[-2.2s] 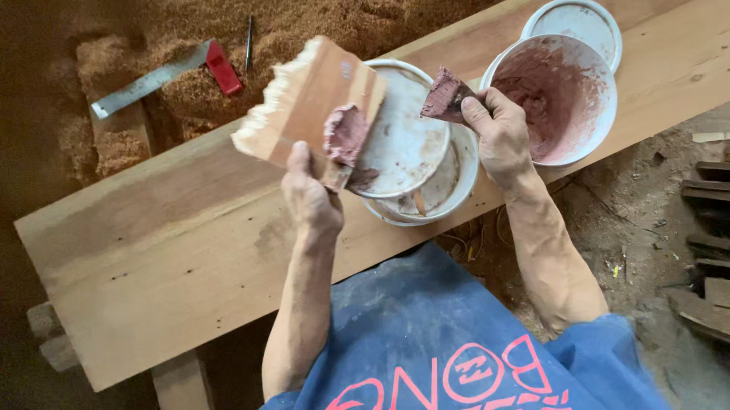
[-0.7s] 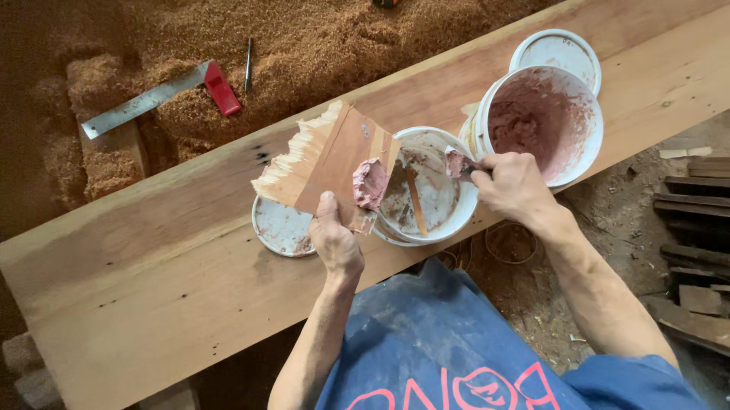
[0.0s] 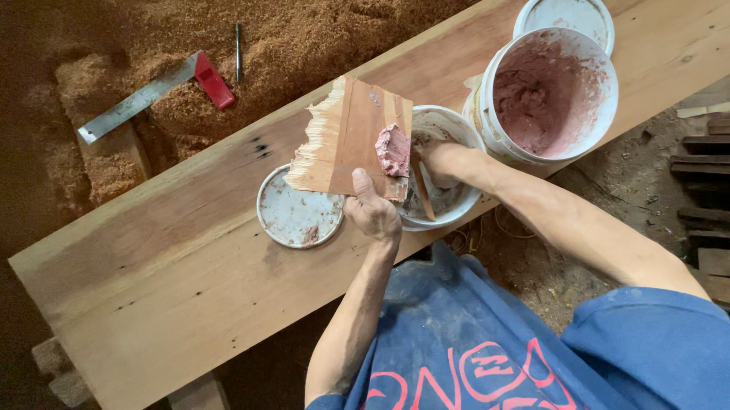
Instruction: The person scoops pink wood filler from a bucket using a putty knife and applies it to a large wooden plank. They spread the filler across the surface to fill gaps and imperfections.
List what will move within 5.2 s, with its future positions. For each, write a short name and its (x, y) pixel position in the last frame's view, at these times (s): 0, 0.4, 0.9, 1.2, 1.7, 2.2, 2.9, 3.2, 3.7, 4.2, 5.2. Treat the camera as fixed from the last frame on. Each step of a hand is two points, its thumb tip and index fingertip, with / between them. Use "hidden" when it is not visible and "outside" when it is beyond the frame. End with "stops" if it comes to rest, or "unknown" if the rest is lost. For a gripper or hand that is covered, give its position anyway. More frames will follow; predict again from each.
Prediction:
broken plywood scrap: (354, 139) (353, 143) (369, 138) (366, 141) (320, 124) (359, 136) (363, 136) (379, 133) (398, 121) (450, 98) (357, 141)
putty knife: (458, 163) (453, 169) (436, 154) (416, 171) (448, 163) (458, 155) (474, 142) (431, 158) (469, 171) (535, 157) hidden
left hand: (356, 172)/(383, 175) (351, 174)/(378, 172) (364, 168)/(389, 167) (357, 166)/(379, 162) (324, 161)/(346, 190) (365, 170)/(388, 173) (360, 162)/(385, 179) (369, 164)/(391, 168) (389, 147)/(403, 172) (432, 130)/(449, 159) (362, 170)/(393, 173)
right hand: (445, 178)/(443, 171) (473, 168)/(476, 162) (467, 164)/(458, 144) (440, 191)/(431, 170) (468, 179)/(465, 169) (425, 162)/(425, 158) (492, 149)/(484, 144) (450, 177)/(447, 160) (482, 190)/(486, 175) (542, 176)/(551, 163) (431, 157)/(435, 146)

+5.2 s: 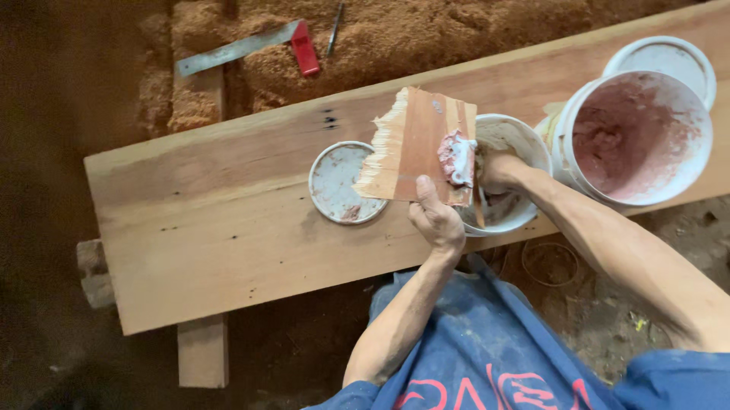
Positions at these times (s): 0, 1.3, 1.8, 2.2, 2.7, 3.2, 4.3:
broken plywood scrap: (420, 148) (480, 149) (540, 118) (610, 116) (584, 83) (516, 78) (478, 75)
putty knife: hidden (539, 193) (641, 167) hidden hidden hidden hidden
white bucket of pink filler: (633, 140) (633, 140) (633, 140) (573, 141) (506, 131) stops
larger white bucket lid: (660, 67) (660, 67) (660, 67) (660, 67) (660, 67) (660, 67) (727, 51)
left hand: (419, 177)/(447, 186) (461, 166)/(475, 172) (503, 151)/(517, 153) (584, 161)/(591, 150) (553, 129)/(568, 141) (499, 119)/(512, 134) (462, 117)/(475, 116)
right hand: (484, 178)/(490, 168) (541, 214)/(550, 203) (639, 194)/(639, 177) (622, 168)/(612, 154) (677, 160)/(663, 150) (680, 112)/(655, 127) (709, 131)/(700, 137)

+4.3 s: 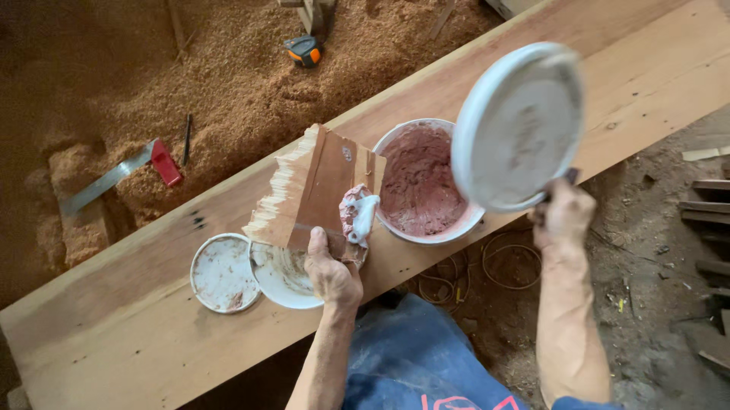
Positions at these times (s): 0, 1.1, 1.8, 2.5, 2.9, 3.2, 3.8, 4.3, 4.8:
broken plywood scrap: (319, 194) (423, 227) (470, 331) (475, 365) (484, 352) (503, 342) (536, 361) (546, 375) (535, 373)
white bucket of pink filler: (424, 182) (454, 259) outside outside outside stops
larger white bucket lid: (519, 128) (516, 275) outside outside outside outside outside outside outside
left hand: (313, 234)/(331, 226) (396, 249)/(402, 267) (461, 320)/(451, 317) (480, 355)/(475, 346) (489, 340)/(478, 332) (507, 325)/(502, 318) (540, 344)/(527, 342) (551, 362)/(537, 357) (538, 362)/(532, 350)
right hand: (552, 185)/(547, 191) (490, 306)/(485, 304) (455, 409)/(434, 403) (437, 395)/(425, 385) (429, 368)/(419, 359) (450, 336)/(447, 330) (470, 366)/(464, 359) (479, 378)/(477, 386) (485, 378)/(485, 391)

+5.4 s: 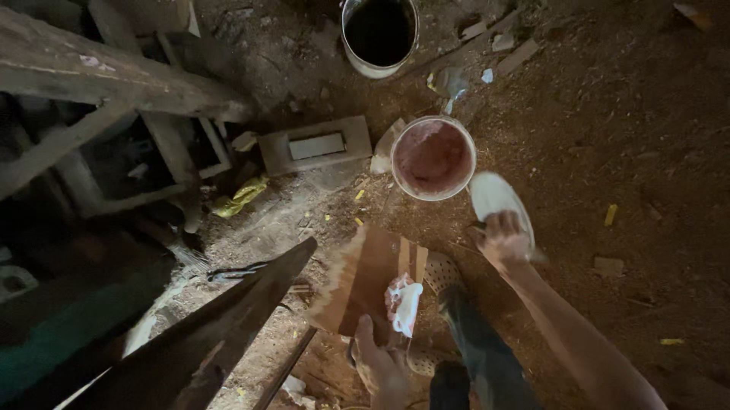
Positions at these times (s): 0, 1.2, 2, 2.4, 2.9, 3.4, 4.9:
broken plywood scrap: (368, 285) (380, 283) (376, 296) (348, 304) (374, 317) (306, 328) outside
larger white bucket lid: (502, 213) (404, 168) outside stops
left hand: (361, 324)/(370, 326) (375, 324)/(379, 322) (365, 328)/(376, 313) (338, 334)/(352, 321) (368, 353)/(389, 345) (353, 361)/(358, 355) outside
right hand: (471, 223)/(487, 221) (442, 189)/(451, 181) (426, 304)/(426, 314) (433, 268)/(426, 275) (488, 197)/(482, 209) (347, 345)/(343, 346) outside

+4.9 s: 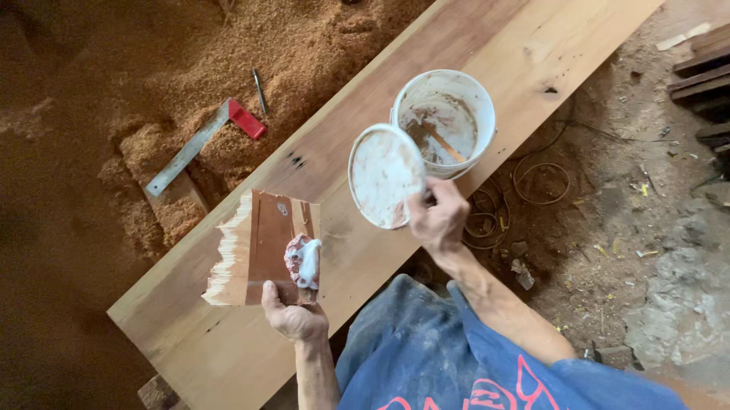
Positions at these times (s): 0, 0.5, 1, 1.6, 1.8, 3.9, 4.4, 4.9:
broken plywood scrap: (268, 251) (359, 172) (376, 136) (515, 89) (523, 142) hidden hidden (507, 183)
white bucket of white paste: (443, 124) (453, 85) (497, 43) (562, 200) (523, 240) (596, 271) (613, 260) (627, 276)
smaller stained white lid: (387, 177) (469, 64) (528, 17) (589, 183) (546, 228) (611, 278) (626, 266) (643, 279)
left hand: (269, 289)/(285, 295) (353, 205)/(363, 211) (363, 153)/(371, 156) (503, 83)/(503, 99) (512, 124)/(506, 139) unknown
right hand: (418, 191)/(422, 183) (481, 92)/(514, 91) (519, 52)/(513, 67) (551, 194)/(537, 212) (512, 232)/(493, 246) (586, 289)/(569, 301) (598, 282)/(578, 289) (481, 232)/(487, 235)

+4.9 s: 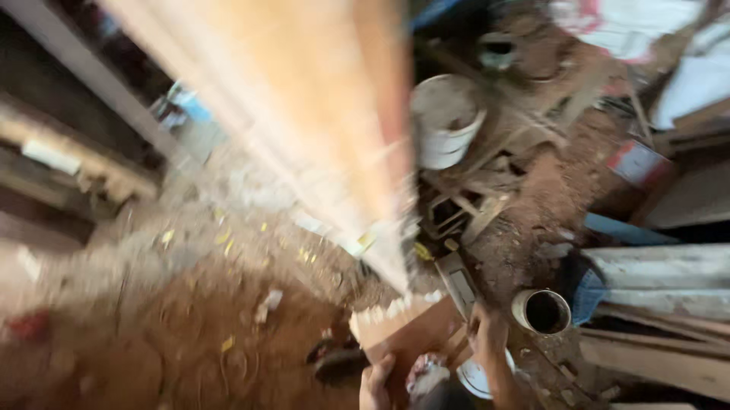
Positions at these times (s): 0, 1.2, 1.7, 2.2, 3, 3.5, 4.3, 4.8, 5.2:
broken plywood scrap: (411, 334) outside outside outside outside outside outside outside outside
left hand: (384, 358)/(398, 350) outside outside outside outside outside outside outside outside
right hand: (466, 313)/(468, 308) outside (125, 408)/(127, 402) outside outside outside outside outside outside

